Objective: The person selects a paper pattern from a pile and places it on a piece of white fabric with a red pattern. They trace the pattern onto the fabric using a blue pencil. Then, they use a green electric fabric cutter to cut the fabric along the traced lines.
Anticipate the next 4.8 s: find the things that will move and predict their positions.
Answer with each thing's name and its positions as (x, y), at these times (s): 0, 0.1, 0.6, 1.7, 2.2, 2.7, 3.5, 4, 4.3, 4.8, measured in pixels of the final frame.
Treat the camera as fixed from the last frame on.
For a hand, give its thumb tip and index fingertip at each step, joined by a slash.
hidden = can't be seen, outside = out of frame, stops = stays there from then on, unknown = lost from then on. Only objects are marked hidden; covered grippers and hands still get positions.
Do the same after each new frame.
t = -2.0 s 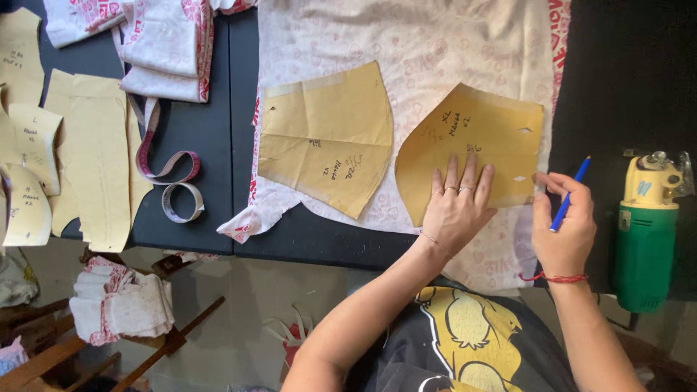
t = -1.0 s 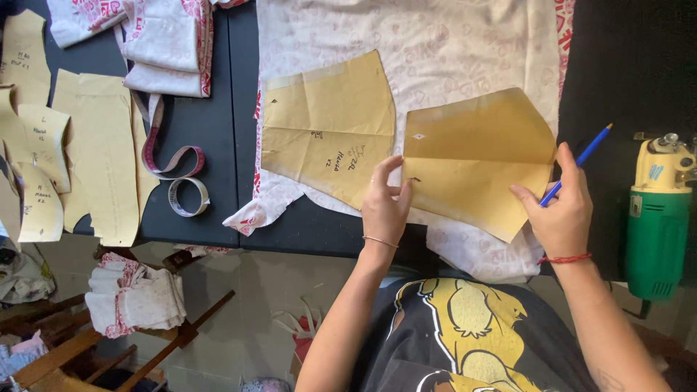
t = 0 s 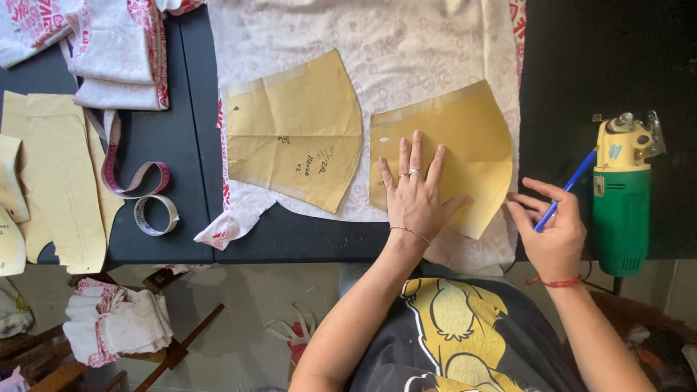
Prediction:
blue pencil: (565, 191) (564, 189) (546, 189) (471, 279) (510, 276) (538, 296) (366, 173) (369, 172) (377, 129) (408, 103)
large white fabric with red print: (376, 76) (376, 76) (376, 76) (376, 76) (374, 106) (366, 76) stops
left hand: (468, 200)/(443, 147) (471, 197)/(443, 149) (427, 193)/(457, 149) (420, 215)/(450, 157) (425, 215)/(449, 156) (440, 220)/(448, 159) (456, 205)/(437, 157) (459, 208)/(441, 177) (470, 219)/(449, 169) (471, 226)/(457, 153)
right hand: (512, 204)/(537, 186) (509, 202)/(534, 188) (498, 202)/(514, 186) (443, 285)/(456, 283) (460, 270)/(476, 288) (527, 313)/(523, 276) (362, 191)/(358, 180) (363, 189)/(358, 181) (369, 146)/(367, 138) (396, 111)/(394, 105)

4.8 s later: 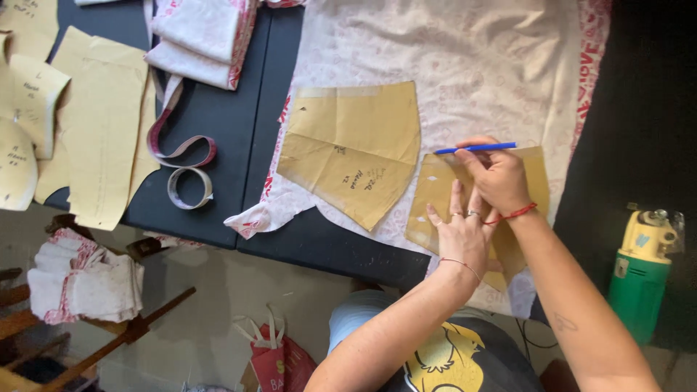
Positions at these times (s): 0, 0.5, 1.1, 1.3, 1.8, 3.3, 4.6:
tan paper sleeve pattern (XL): (479, 207) (488, 209) (488, 205) (487, 205) (489, 205) (492, 202) (644, 103)
blue pencil: (475, 148) (601, 152) (567, 244) (541, 286) (542, 288) (469, 257) (581, 253)
green electric fabric cutter: (643, 278) (643, 278) (643, 278) (643, 278) (643, 278) (643, 278) (654, 289)
left hand: (499, 275)/(504, 204) (507, 274)/(519, 196) (513, 272)/(529, 189) (504, 279)/(524, 192) (501, 283)/(524, 194) (434, 230)/(470, 193) (560, 124)/(546, 139)
right hand: (461, 152)/(460, 146) (579, 149)/(579, 147) (560, 237)/(560, 226) (533, 278)/(539, 264) (534, 285)/(539, 272) (456, 259)/(452, 253) (635, 294)/(686, 284)

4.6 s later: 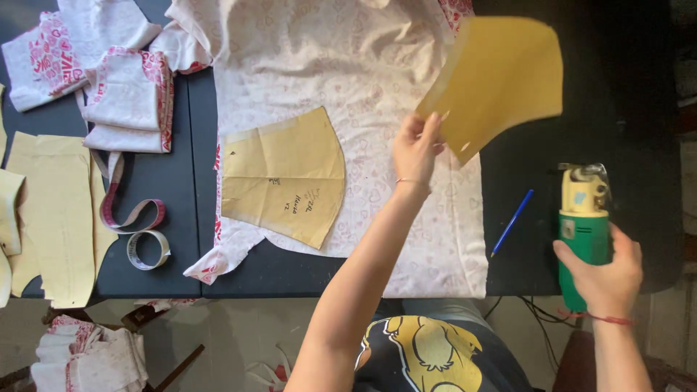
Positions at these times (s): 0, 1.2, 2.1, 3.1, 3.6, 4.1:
tan paper sleeve pattern (XL): (495, 82) (533, 86) stops
green electric fabric cutter: (585, 237) (536, 281) (520, 274) (521, 270) (562, 277) (520, 277)
large white fabric with red print: (354, 136) (383, 178) (371, 185) (376, 190) stops
left hand: (437, 116)/(432, 130) (439, 306)/(459, 302) (435, 314)/(447, 312) (426, 310)/(436, 318) (442, 313)/(456, 309) (439, 311)/(441, 319)
right hand: (562, 247)/(602, 226) (554, 310)/(528, 272) (539, 302)/(512, 268) (542, 301)/(515, 266) (577, 307)/(554, 270) (535, 304)/(517, 272)

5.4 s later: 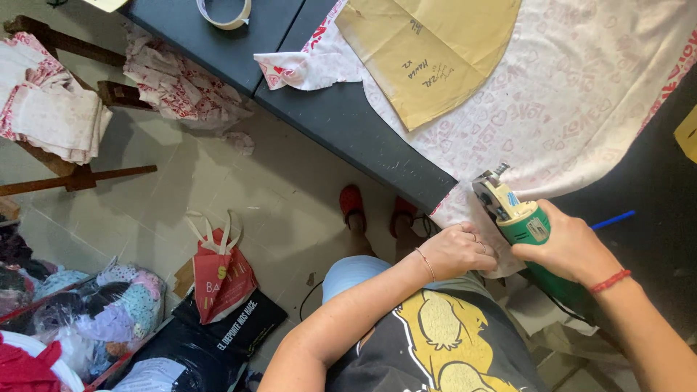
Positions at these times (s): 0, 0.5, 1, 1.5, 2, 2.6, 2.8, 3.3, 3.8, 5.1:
green electric fabric cutter: (526, 229) (508, 201) (493, 180) (489, 230) (429, 205) (450, 163) (462, 147) (488, 106) (482, 239) (493, 312)
large white fabric with red print: (539, 87) (544, 67) (541, 53) (563, 15) outside outside outside outside outside (573, 28)
small white fabric scrap: hidden (470, 222) (471, 219) (336, 146) (335, 136) (335, 138) (336, 138) (335, 138) (338, 136) (350, 142)
left hand: (488, 253)/(484, 267) (470, 251)/(476, 269) (469, 257)/(478, 272) (368, 132)/(390, 144) (422, 127)/(422, 129) (421, 122)/(414, 127) (416, 120)/(416, 129) (412, 117)/(415, 129) (416, 130)/(427, 137) (498, 238)/(540, 217)
right hand: (517, 252)/(521, 217) (501, 223)/(507, 185) (485, 204)/(497, 180) (466, 230)/(487, 213) (412, 185)/(435, 202) (437, 139)/(448, 158) (450, 122)/(454, 142) (475, 81)/(476, 100) (463, 233)/(481, 228) (489, 292)/(493, 300)

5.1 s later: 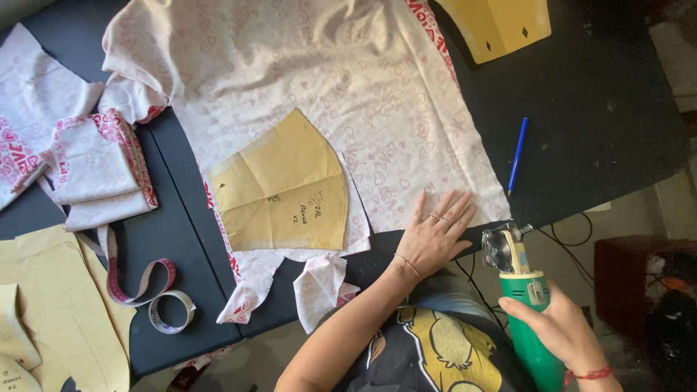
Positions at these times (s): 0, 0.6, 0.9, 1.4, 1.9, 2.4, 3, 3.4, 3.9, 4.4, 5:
green electric fabric cutter: (528, 303) (512, 281) (510, 272) (513, 243) (524, 217) (533, 187) (526, 151) (508, 128) (486, 103) (475, 55) (436, 78)
large white fabric with red print: (343, 120) (339, 120) (333, 125) (327, 120) (324, 119) (334, 121) (332, 110) (327, 110) (324, 107) (323, 107) (318, 106)
left hand: (472, 242)/(475, 205) (464, 240)/(468, 226) (463, 237)/(464, 229) (461, 237)/(462, 231) (468, 232)/(466, 225) (473, 190)/(471, 187) (467, 158)/(467, 161) (465, 158)/(471, 158) (463, 162)/(458, 135) (451, 154)/(442, 137) (451, 155)/(441, 134)
right hand: (506, 297)/(521, 285) (488, 269)/(503, 261) (485, 259)/(499, 252) (488, 234)/(502, 231) (498, 213)/(511, 201) (506, 190)/(518, 174) (502, 161)/(516, 143) (485, 139)/(501, 123) (467, 116)/(475, 99) (504, 69)/(470, 50) (463, 94)/(423, 74)

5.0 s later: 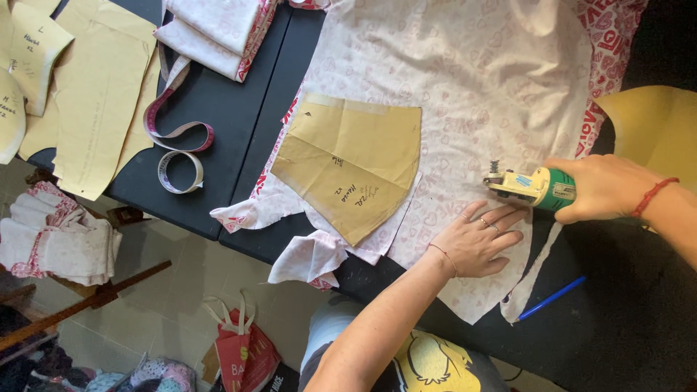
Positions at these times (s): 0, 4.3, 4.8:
large white fabric with red print: (441, 125) outside outside
small folded white fabric piece: (212, 22) outside outside
left hand: (505, 258)/(515, 237) outside (217, 17)/outside

